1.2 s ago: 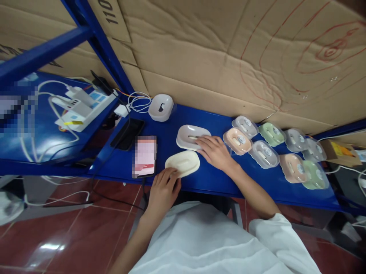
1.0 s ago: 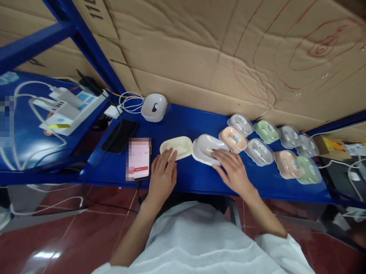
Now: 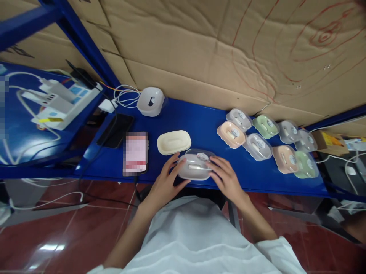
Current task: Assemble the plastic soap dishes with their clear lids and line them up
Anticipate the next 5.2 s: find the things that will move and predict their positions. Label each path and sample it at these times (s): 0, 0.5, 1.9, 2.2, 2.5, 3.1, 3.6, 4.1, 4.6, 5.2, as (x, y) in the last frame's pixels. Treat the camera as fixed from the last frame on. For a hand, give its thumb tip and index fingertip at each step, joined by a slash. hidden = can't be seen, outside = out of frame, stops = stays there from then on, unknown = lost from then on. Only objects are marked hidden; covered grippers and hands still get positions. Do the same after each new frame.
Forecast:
grey soap dish body: (194, 168) (197, 167) (208, 126) (208, 126) (208, 126) (208, 126) (208, 126) (208, 126) (208, 125) (211, 118)
grey soap dish body: (150, 101) (150, 101) (189, 158) (189, 159) (189, 165) (185, 177) (204, 167) (201, 163) (181, 121) (183, 112)
clear lid with sticker: (200, 157) (197, 163) (208, 123) (208, 123) (208, 123) (208, 123) (208, 123) (208, 123) (207, 122) (219, 110)
clear lid with sticker: hidden hidden (152, 104) (152, 104) (151, 104) (205, 156) (204, 163) (200, 161) (181, 119) (169, 102)
left hand: (186, 179)/(185, 160) (191, 177)/(192, 162) (181, 174)/(185, 161) (182, 175)/(186, 163) (184, 178)/(185, 167) (175, 190)/(178, 182) (192, 177)/(197, 161) (190, 175)/(198, 163) (179, 130)/(174, 120) (188, 119)/(186, 117)
right hand: (211, 173)/(204, 162) (208, 180)/(198, 175) (190, 172)/(180, 167) (194, 174)/(187, 164) (169, 122)/(156, 112) (216, 169)/(208, 163) (217, 177)/(209, 170) (207, 178)/(200, 169) (205, 135)/(209, 117) (202, 131)/(203, 127)

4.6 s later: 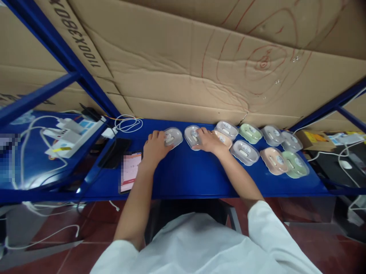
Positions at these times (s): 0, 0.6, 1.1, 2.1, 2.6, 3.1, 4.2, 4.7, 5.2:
grey soap dish body: (194, 138) (193, 133) (188, 133) stops
grey soap dish body: (171, 138) (172, 130) (177, 125) (170, 124) (179, 125) (169, 129) stops
clear lid with sticker: (194, 135) (190, 120) stops
clear lid with sticker: (171, 135) (168, 118) stops
peach soap dish body: (224, 140) (224, 140) (219, 142) (212, 138) (207, 140) (211, 140) (214, 146) stops
grey soap dish body: (227, 130) (227, 130) (227, 130) (227, 130) (226, 131) (224, 130) (208, 124) (203, 127) (203, 127)
grey soap dish body: (245, 152) (245, 152) (245, 152) (245, 152) (245, 152) (245, 152) (245, 152) (240, 149) (242, 139)
clear lid with sticker: (228, 129) (228, 129) (228, 129) (228, 129) (227, 128) (225, 128) (215, 118) stops
clear lid with sticker: (246, 150) (246, 150) (246, 150) (246, 150) (246, 150) (246, 150) (246, 150) (240, 145) (238, 140)
left hand: (171, 145)/(165, 137) (178, 135)/(177, 133) (178, 131)/(182, 127) (169, 127)/(158, 121) (189, 132)/(182, 119) (209, 151)/(211, 144) (210, 163)/(217, 151) (206, 155)/(215, 148) (207, 156)/(215, 149)
right hand: (195, 147)/(197, 131) (192, 144)/(193, 140) (217, 143)/(214, 132) (213, 140)/(210, 135) (230, 133)/(228, 124) (226, 136)/(222, 134) (220, 126)/(214, 122) (246, 142)/(242, 137) (241, 146)/(241, 142)

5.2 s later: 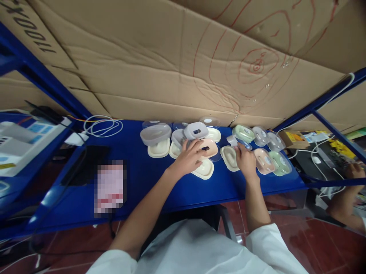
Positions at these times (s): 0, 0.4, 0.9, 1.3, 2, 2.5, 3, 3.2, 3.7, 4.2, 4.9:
grey soap dish body: (236, 143) (212, 133) stops
green soap dish body: (243, 133) (241, 132) (238, 134) (239, 133) (225, 131) (228, 127) stops
peach soap dish body: (264, 161) (264, 161) (264, 161) (264, 161) (264, 161) (250, 160) (253, 154) (245, 144) (239, 127) stops
green soap dish body: (280, 163) (280, 163) (280, 163) (280, 163) (280, 163) (280, 163) (280, 163) (280, 163) (280, 163) (271, 166) (261, 161)
clear lid with sticker: (266, 159) (266, 159) (266, 159) (266, 159) (266, 159) (253, 146) stops
clear lid with sticker: (282, 161) (282, 161) (282, 161) (282, 161) (282, 161) (282, 161) (282, 161) (282, 161) (282, 161) (274, 164) (279, 160)
left hand: (199, 161)/(207, 153) (200, 161)/(207, 154) (202, 161)/(207, 153) (202, 161)/(207, 153) (204, 162)/(208, 154) stops
right hand: (233, 149)/(232, 144) (241, 133)/(241, 127) (240, 136)/(237, 134) (236, 137)/(235, 135) (236, 132)/(233, 127) (251, 150)/(252, 141) (250, 159)/(251, 157) (246, 149)/(246, 148) (251, 138)/(253, 131) (267, 168)/(271, 160) (256, 165)/(259, 162)

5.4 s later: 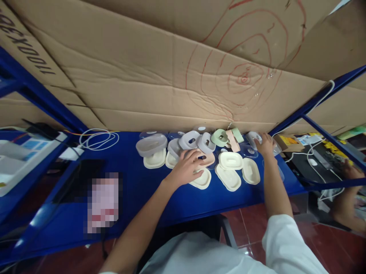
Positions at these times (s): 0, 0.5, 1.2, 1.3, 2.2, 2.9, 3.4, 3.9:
grey soap dish body: (254, 139) (255, 137) (240, 136) (240, 136) (238, 130) (212, 129) stops
grey soap dish body: (276, 147) (276, 147) (276, 147) (276, 147) (276, 147) (267, 141) (265, 141) (166, 173)
cream soap dish base: hidden hidden hidden hidden (231, 129) (200, 137) stops
left hand: (202, 170)/(205, 164) (202, 170)/(206, 162) (202, 169)/(205, 163) (202, 170)/(206, 163) (203, 171)/(206, 163) (202, 166)/(206, 161) (208, 164)/(209, 148) (170, 177)/(144, 167)
right hand: (254, 138)/(256, 133) (256, 137)/(258, 134) (238, 141)/(242, 136) (237, 142)/(240, 138) (244, 131)/(242, 136) (263, 131)/(264, 128) (262, 143)/(269, 137) (183, 145)/(182, 132)

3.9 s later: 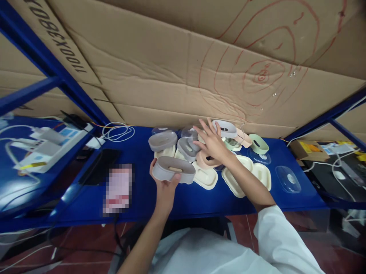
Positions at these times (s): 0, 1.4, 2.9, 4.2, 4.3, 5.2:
peach soap dish body: (208, 158) (208, 158) (208, 158) (208, 158) (210, 160) (186, 186)
grey soap dish body: (174, 170) (187, 127) stops
cream soap dish base: (205, 177) (205, 177) (205, 177) (197, 184) (194, 193) hidden
clear lid with sticker: (288, 180) (287, 180) (280, 183) stops
left hand: (177, 174)/(154, 162) (192, 181)/(191, 165) (171, 190)/(173, 187) (187, 204)/(195, 194) (185, 203)/(191, 197) (180, 205)/(181, 189)
right hand: (192, 145)/(192, 132) (277, 181)/(287, 178) (279, 185)/(275, 183) (234, 190)/(229, 182) (223, 183)/(216, 171) (191, 202)/(184, 195)

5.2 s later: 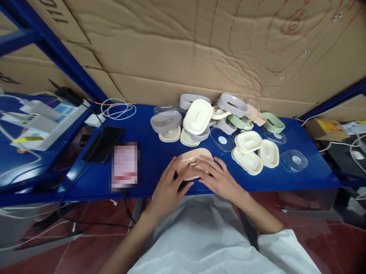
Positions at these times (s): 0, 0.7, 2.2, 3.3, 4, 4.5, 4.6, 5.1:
peach soap dish body: (194, 163) (197, 162) (195, 167) (197, 165) (197, 165) (188, 165) (195, 167) (310, 138)
clear lid with sticker: (222, 139) (222, 139) (196, 161) (197, 164) (198, 164) (189, 165) (196, 165) (312, 136)
left hand: (190, 181)/(191, 165) (187, 178)/(188, 163) (189, 181)/(187, 164) (187, 179)/(189, 165) (187, 180)/(190, 165) (183, 178)/(182, 162) (185, 181)/(187, 166) (190, 185)/(194, 176)
right hand: (201, 177)/(194, 170) (206, 175)/(198, 169) (208, 178)/(202, 164) (209, 178)/(199, 170) (209, 178)/(200, 170) (203, 181)/(190, 171) (199, 181)/(194, 165) (300, 142)/(324, 139)

